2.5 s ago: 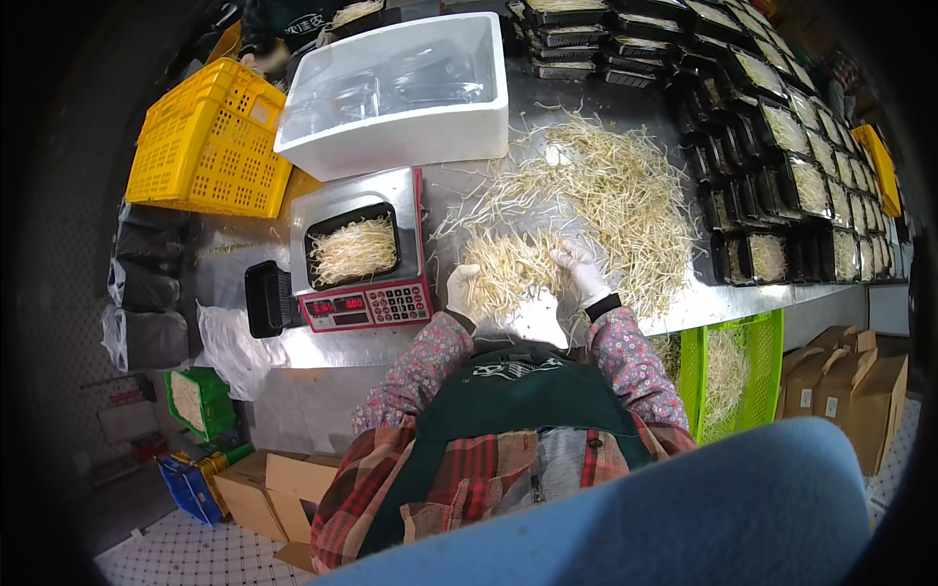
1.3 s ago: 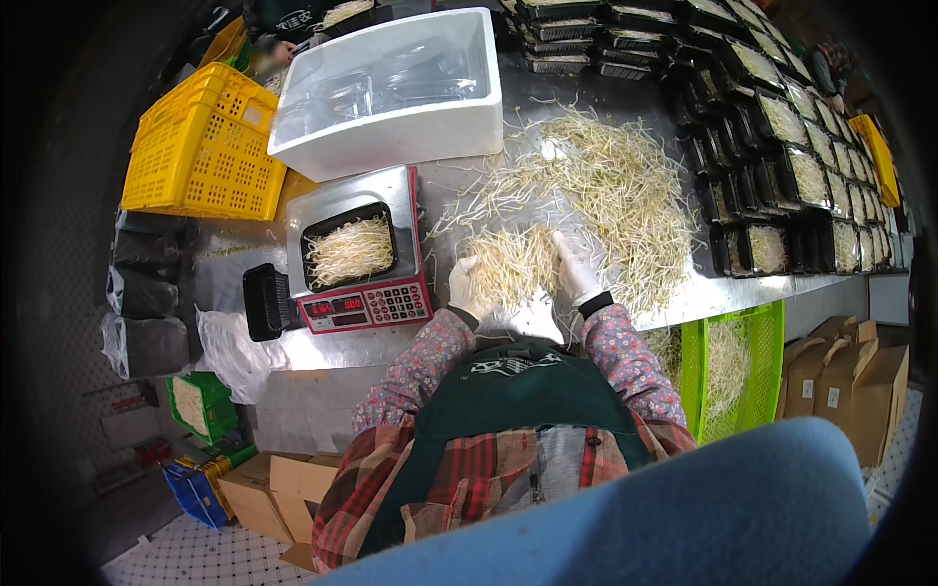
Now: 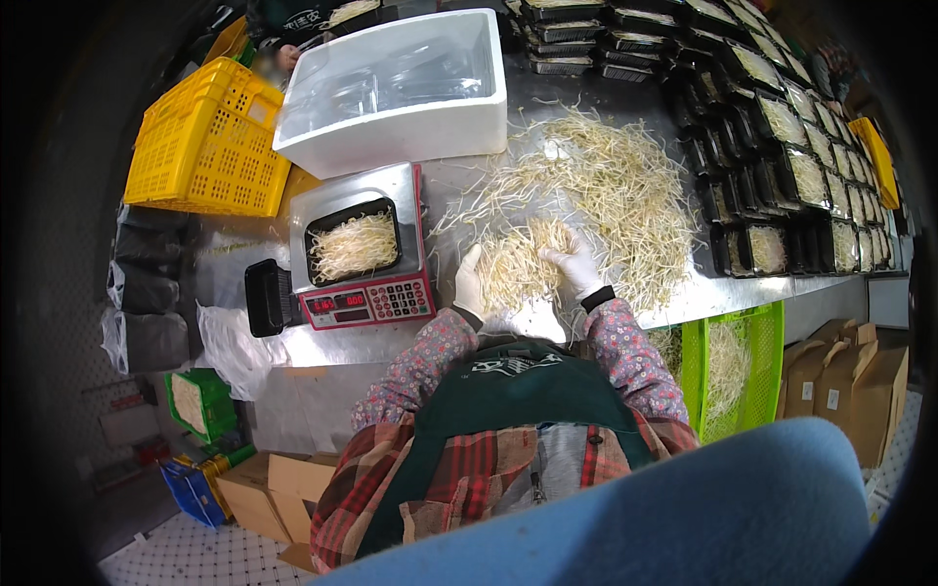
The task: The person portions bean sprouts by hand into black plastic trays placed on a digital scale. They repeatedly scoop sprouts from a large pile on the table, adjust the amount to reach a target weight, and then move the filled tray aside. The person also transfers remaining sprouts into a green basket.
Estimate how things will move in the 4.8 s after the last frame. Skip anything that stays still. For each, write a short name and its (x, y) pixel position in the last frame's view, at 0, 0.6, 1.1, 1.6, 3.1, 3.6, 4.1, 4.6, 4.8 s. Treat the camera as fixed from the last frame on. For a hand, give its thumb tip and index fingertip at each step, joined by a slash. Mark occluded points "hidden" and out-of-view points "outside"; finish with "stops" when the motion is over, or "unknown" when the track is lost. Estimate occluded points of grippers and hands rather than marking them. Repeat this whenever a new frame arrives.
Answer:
bunch of bean sprouts: (519, 261) (517, 260) (524, 263) (527, 263) (513, 268) (535, 260) (556, 258) (546, 247) (529, 257)
left hand: (478, 245)/(517, 242) (470, 241)/(518, 238) (463, 242)/(521, 241) (468, 241)/(524, 245) (472, 246)/(519, 241) (512, 236)/(538, 235) (466, 231)/(480, 216) (512, 304)/(507, 290) (534, 328)/(527, 311)
right hand: (539, 253)/(550, 223) (525, 267)/(551, 220) (544, 264)/(555, 224) (553, 260)/(558, 227) (518, 263)/(538, 231) (532, 262)/(519, 246) (602, 250)/(541, 226) (551, 243)/(530, 231) (534, 274)/(537, 250)

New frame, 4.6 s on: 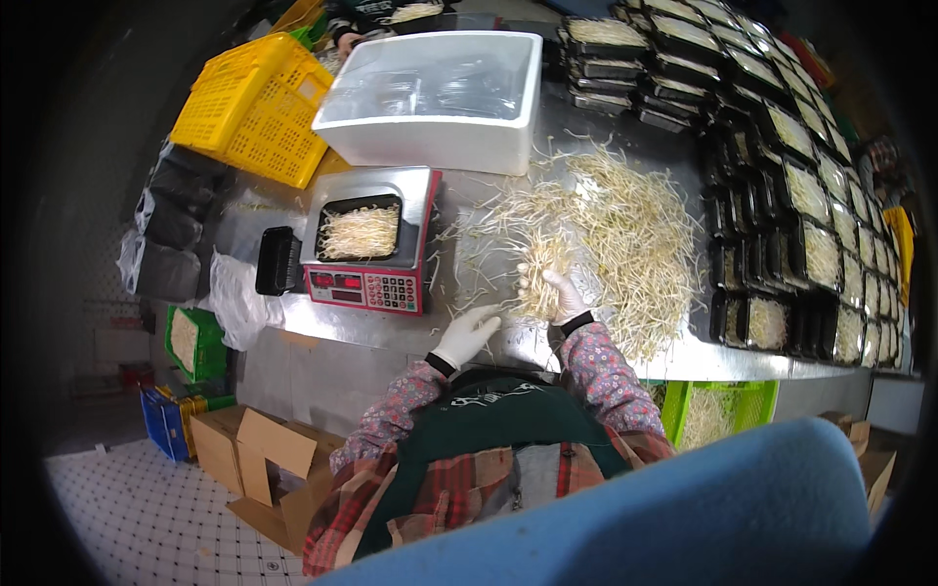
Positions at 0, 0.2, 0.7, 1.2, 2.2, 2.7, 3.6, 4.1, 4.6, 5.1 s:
bunch of bean sprouts: (541, 275) (527, 283) (449, 208) (358, 224) hidden hidden hidden hidden hidden hidden
left hand: (497, 322)/(497, 308) (513, 350)/(511, 333) (325, 273)/(323, 251) (356, 234)/(335, 202) (320, 218)/(305, 180) (387, 240)/(384, 204) (328, 262)/(313, 225) (368, 255)/(344, 206) (383, 227)/(383, 209) (338, 234)/(316, 192)
right hand: (545, 272)/(530, 257) (527, 299)/(537, 277) (438, 232)/(445, 204) (360, 250)/(367, 195) (418, 235)/(433, 165) (421, 223)/(426, 217) (389, 224)/(394, 208) (370, 228)/(370, 201) (365, 222)/(386, 202) (441, 193)/(450, 174)

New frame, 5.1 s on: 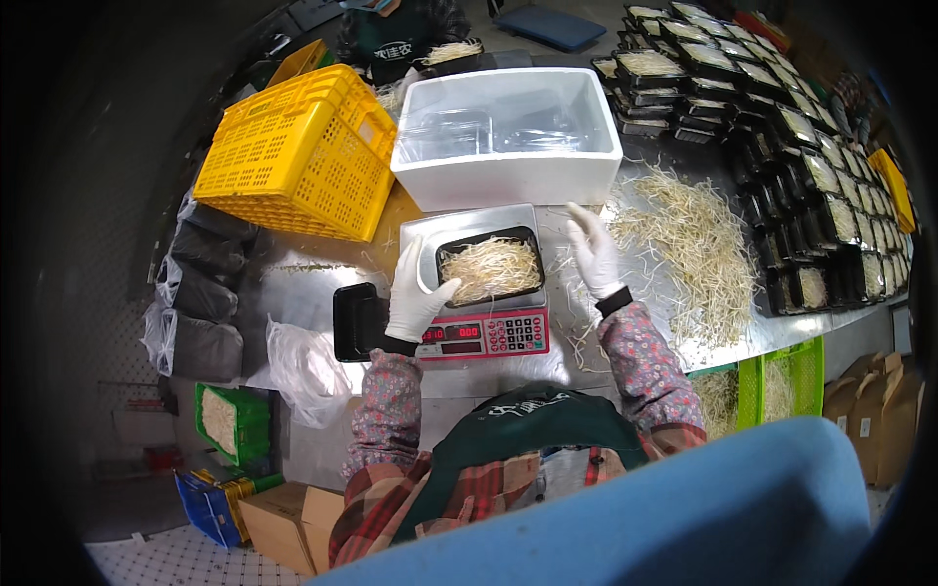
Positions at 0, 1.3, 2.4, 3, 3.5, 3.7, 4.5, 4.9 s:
left hand: (457, 279)/(420, 238) (427, 277)/(416, 254) (494, 289)/(490, 236) (642, 327)/(659, 279) (673, 267)/(680, 255) (686, 255)/(690, 244) (650, 218)/(649, 212) (653, 227)/(657, 187)
right hand: (569, 225)/(570, 207) (518, 246)/(513, 243) (505, 257)/(507, 231) (691, 302)/(716, 274) (715, 278)/(720, 264) (730, 273)/(733, 263) (688, 235)/(690, 232) (694, 236)/(692, 196)

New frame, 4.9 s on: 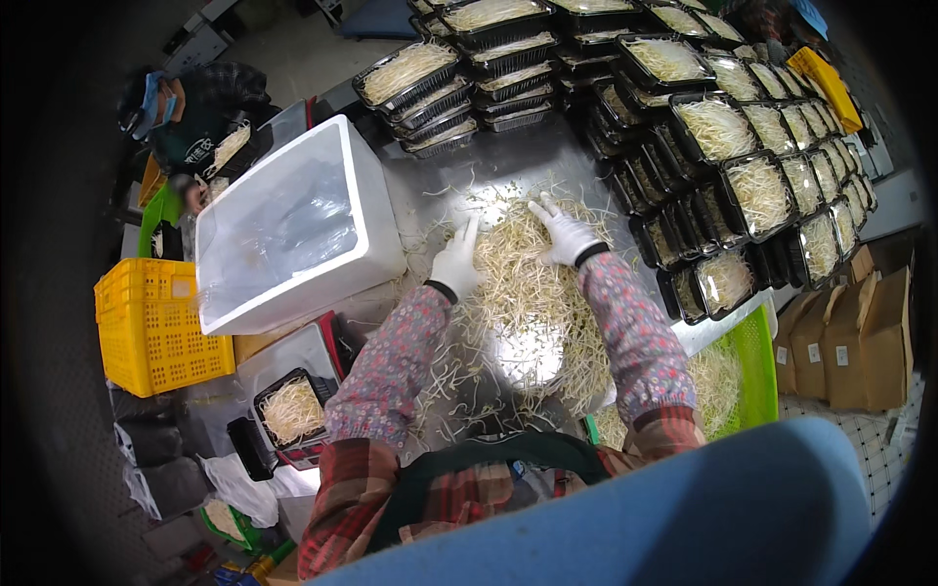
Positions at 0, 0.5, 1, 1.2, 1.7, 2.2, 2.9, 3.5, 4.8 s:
loose pile of bean sprouts: (528, 278) (534, 284) (517, 279) (512, 286) (505, 300) (492, 309) (494, 317) (508, 306) (508, 307)
left hand: (484, 269)/(476, 218) (489, 310)/(498, 269) (463, 341)/(468, 325) (448, 359)/(459, 348) (422, 399)/(402, 372) (433, 373)/(417, 356) (458, 428)/(425, 392) (440, 375)/(440, 360) (459, 386)/(454, 352)
right hand: (545, 258)/(535, 204) (572, 308)/(560, 258) (566, 313)/(565, 285) (567, 310)/(573, 287) (529, 344)/(531, 325) (499, 344)/(501, 326) (500, 352)/(520, 301) (515, 353)/(515, 342) (498, 386)/(494, 351)

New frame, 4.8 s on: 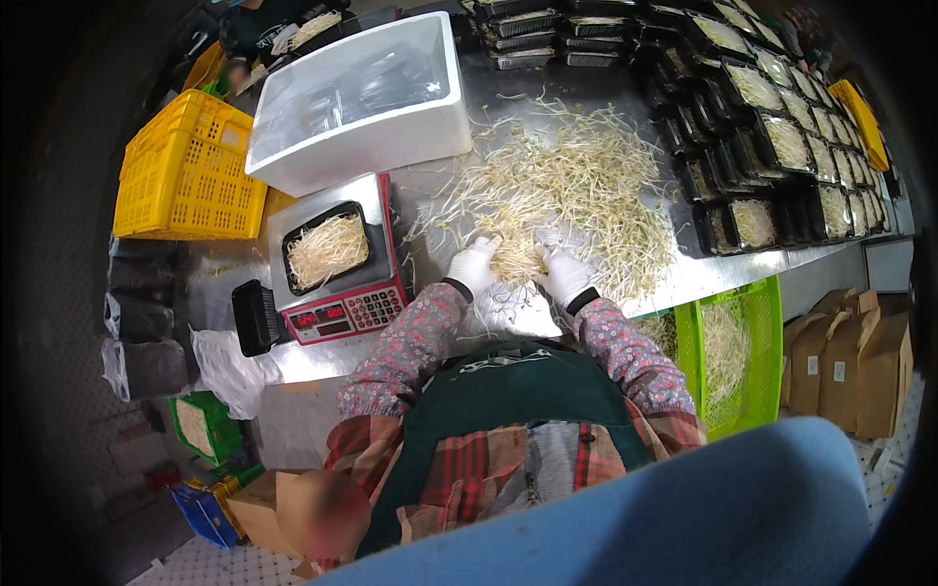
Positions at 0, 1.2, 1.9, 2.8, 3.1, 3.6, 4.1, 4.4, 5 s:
loose pile of bean sprouts: (564, 193) (558, 194) (546, 197) (511, 206) stops
left hand: (495, 275)/(498, 239) (490, 301)/(485, 282) (461, 333)/(463, 315) (330, 247)/(323, 223) (332, 248)/(326, 224) (261, 251)/(255, 226) (323, 294)/(283, 239) (334, 284)/(299, 232) (353, 258)/(338, 215)
right hand: (535, 280)/(538, 244) (532, 253)/(537, 231) (536, 235)/(541, 227) (348, 234)/(344, 218) (388, 208)/(390, 201) (487, 211)/(490, 211) (439, 172)/(441, 166) (419, 182)/(423, 172) (381, 235)/(383, 225)

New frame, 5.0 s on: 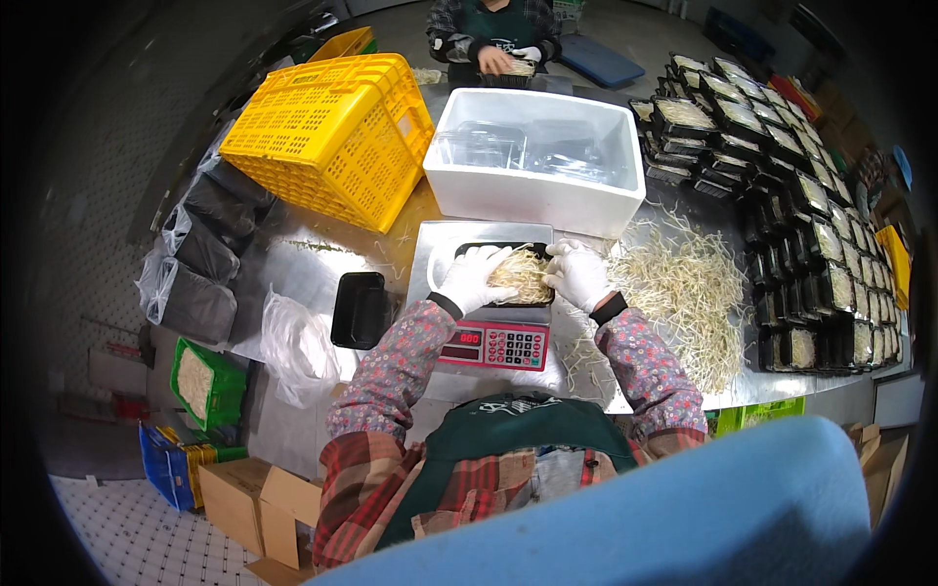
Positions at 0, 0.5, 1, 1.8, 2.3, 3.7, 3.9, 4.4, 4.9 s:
clear plastic lid: hidden hidden hidden (565, 158) (574, 162) (600, 131) (606, 133) (579, 124) (469, 205)
left hand: (513, 294)/(508, 250) (484, 302)/(473, 241) (497, 295)/(496, 252) (527, 290)/(523, 256) (467, 243)/(468, 222) (395, 286)/(401, 271) (394, 282)/(400, 267) (400, 275)/(406, 262) (423, 236)/(433, 223)
right hand: (548, 283)/(550, 275) (571, 274)/(573, 248) (490, 281)/(502, 246) (579, 161)/(590, 137) (602, 178)/(602, 174) (601, 163)/(611, 165) (601, 161)/(617, 164) (603, 150)/(609, 141) (525, 208)/(518, 201)

